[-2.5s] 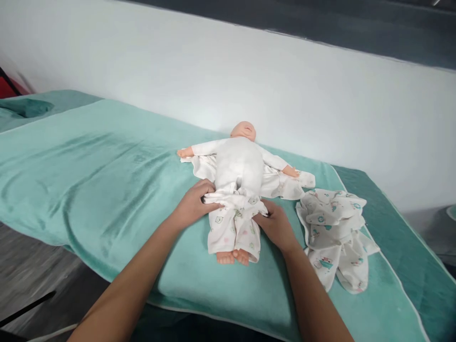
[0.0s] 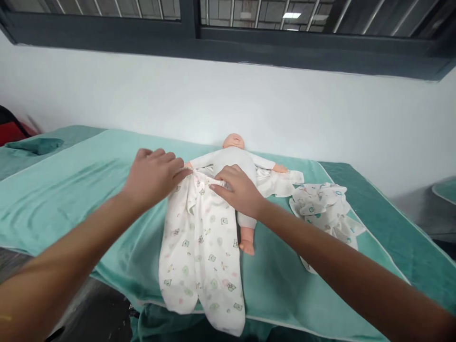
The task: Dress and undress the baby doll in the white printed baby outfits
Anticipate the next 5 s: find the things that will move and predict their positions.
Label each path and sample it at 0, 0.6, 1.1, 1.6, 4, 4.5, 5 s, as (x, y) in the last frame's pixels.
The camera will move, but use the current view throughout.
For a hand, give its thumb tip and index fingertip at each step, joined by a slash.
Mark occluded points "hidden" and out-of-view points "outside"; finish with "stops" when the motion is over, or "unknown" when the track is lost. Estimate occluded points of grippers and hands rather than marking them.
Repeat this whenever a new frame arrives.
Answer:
baby doll: (237, 163) (236, 169) (185, 147) (161, 151) (168, 155) stops
left hand: (185, 171)/(175, 176) (233, 167)/(232, 172) (176, 137)/(178, 146) (156, 152)/(152, 152) unknown
right hand: (212, 186)/(217, 187) (232, 143)/(240, 145) (197, 121)/(204, 124) (202, 138)/(209, 146) outside/(232, 336) outside/(231, 337) (332, 221)/(334, 216)

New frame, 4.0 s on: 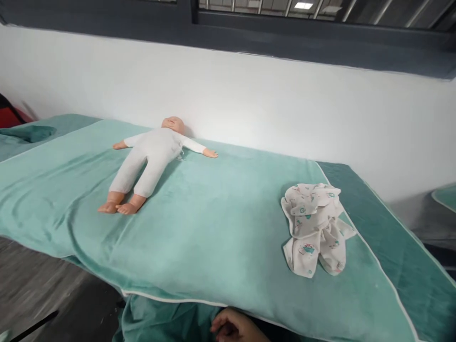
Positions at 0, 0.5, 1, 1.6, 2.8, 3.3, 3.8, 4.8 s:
white shirt with teal print: (311, 201) (311, 201) (311, 201) (303, 187) (253, 196) (250, 193) (255, 195) (259, 193)
white pants with teal print: (317, 247) (317, 247) (317, 247) (317, 247) (384, 208) (335, 249) (336, 247) (337, 242)
right hand: outside/(213, 330) outside/(211, 331) (321, 223)/(325, 218) (272, 187)/(273, 177) (369, 195)/(383, 180) (328, 255)/(334, 240) unknown

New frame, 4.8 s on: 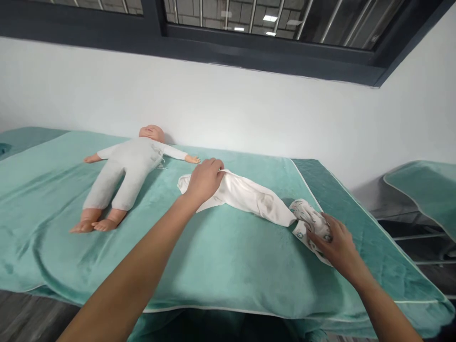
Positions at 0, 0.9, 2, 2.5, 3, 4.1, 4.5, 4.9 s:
white shirt with teal print: (239, 193) (178, 238) (224, 217) (222, 214) (221, 198) (219, 192) stops
left hand: (221, 170)/(223, 171) (210, 156)/(209, 155) (183, 164)/(175, 160) (213, 194)/(213, 189) (210, 177)/(202, 166) (214, 180)/(205, 173) (214, 189)/(207, 180) (214, 196)/(210, 185)
right hand: (307, 226)/(316, 212) (215, 171)/(205, 173) (278, 169)/(267, 172) (221, 196)/(228, 185) (230, 181)/(236, 169) (225, 181)/(233, 174) (221, 190)/(230, 181) (221, 198)/(228, 187)

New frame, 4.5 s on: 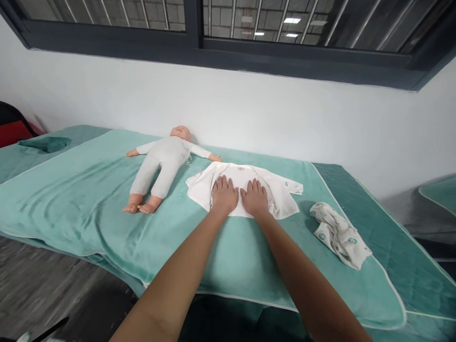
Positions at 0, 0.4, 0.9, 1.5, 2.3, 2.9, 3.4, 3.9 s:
right hand: (243, 188)/(251, 181) (243, 195)/(249, 186) (245, 200)/(250, 191) (244, 206)/(250, 195) (245, 218)/(250, 204) (244, 241)/(247, 221) (243, 245)/(246, 225) (241, 251)/(243, 230)

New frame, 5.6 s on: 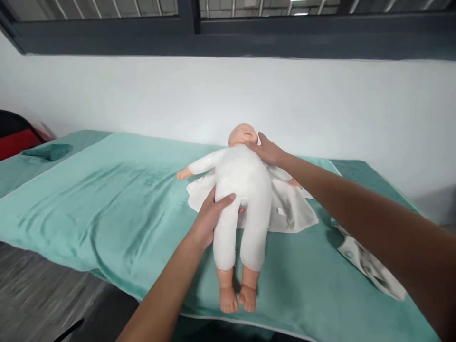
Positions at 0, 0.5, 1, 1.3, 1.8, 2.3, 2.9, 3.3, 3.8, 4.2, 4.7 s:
baby doll: (244, 181) (258, 190) (256, 193) (260, 192) (259, 196) (257, 197) (255, 192) (259, 188) (251, 186) stops
white shirt with teal print: (281, 204) (281, 204) (281, 204) (224, 196) (219, 198) (224, 197) (229, 189) (228, 191) (234, 193) (237, 187) (232, 188)
left hand: (236, 193)/(231, 183) (248, 198)/(245, 195) (238, 195)/(238, 193) (216, 179)/(216, 176) (202, 170)/(200, 174) (217, 167)/(214, 172) (230, 169)/(229, 174) (228, 164)/(227, 170) (252, 157)/(249, 161) (207, 180)/(206, 174) (183, 178)/(186, 167)
right hand: (245, 140)/(258, 130) (244, 153)/(249, 142) (217, 175)/(219, 174) (224, 163)/(224, 160) (220, 170)/(227, 173) (220, 173)/(228, 173) (242, 164)/(239, 161) (279, 173)/(279, 172) (266, 173)/(265, 166) stops

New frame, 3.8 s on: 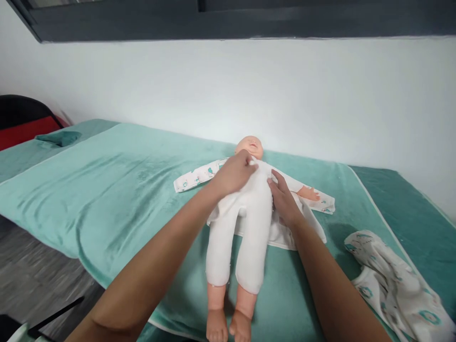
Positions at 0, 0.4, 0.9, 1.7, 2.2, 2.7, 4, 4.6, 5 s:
white shirt with teal print: (224, 198) (231, 191) (230, 190) (233, 201) (278, 214) (277, 214) (244, 183) (243, 188) (243, 189)
left hand: (252, 158)/(247, 162) (200, 180)/(200, 172) (178, 174)/(183, 162) (252, 171)/(251, 162) (294, 183)/(301, 177) (282, 180)/(287, 178) (241, 153)/(248, 154) (232, 209)/(234, 192) (210, 223)/(212, 208)
right hand: (267, 177)/(269, 169) (268, 178)/(270, 170) (268, 180)/(270, 171) (336, 182)/(328, 181) (351, 170)/(317, 165) (303, 184)/(302, 191) (258, 203)/(244, 196) (265, 230)/(265, 227) (271, 229)/(276, 231)

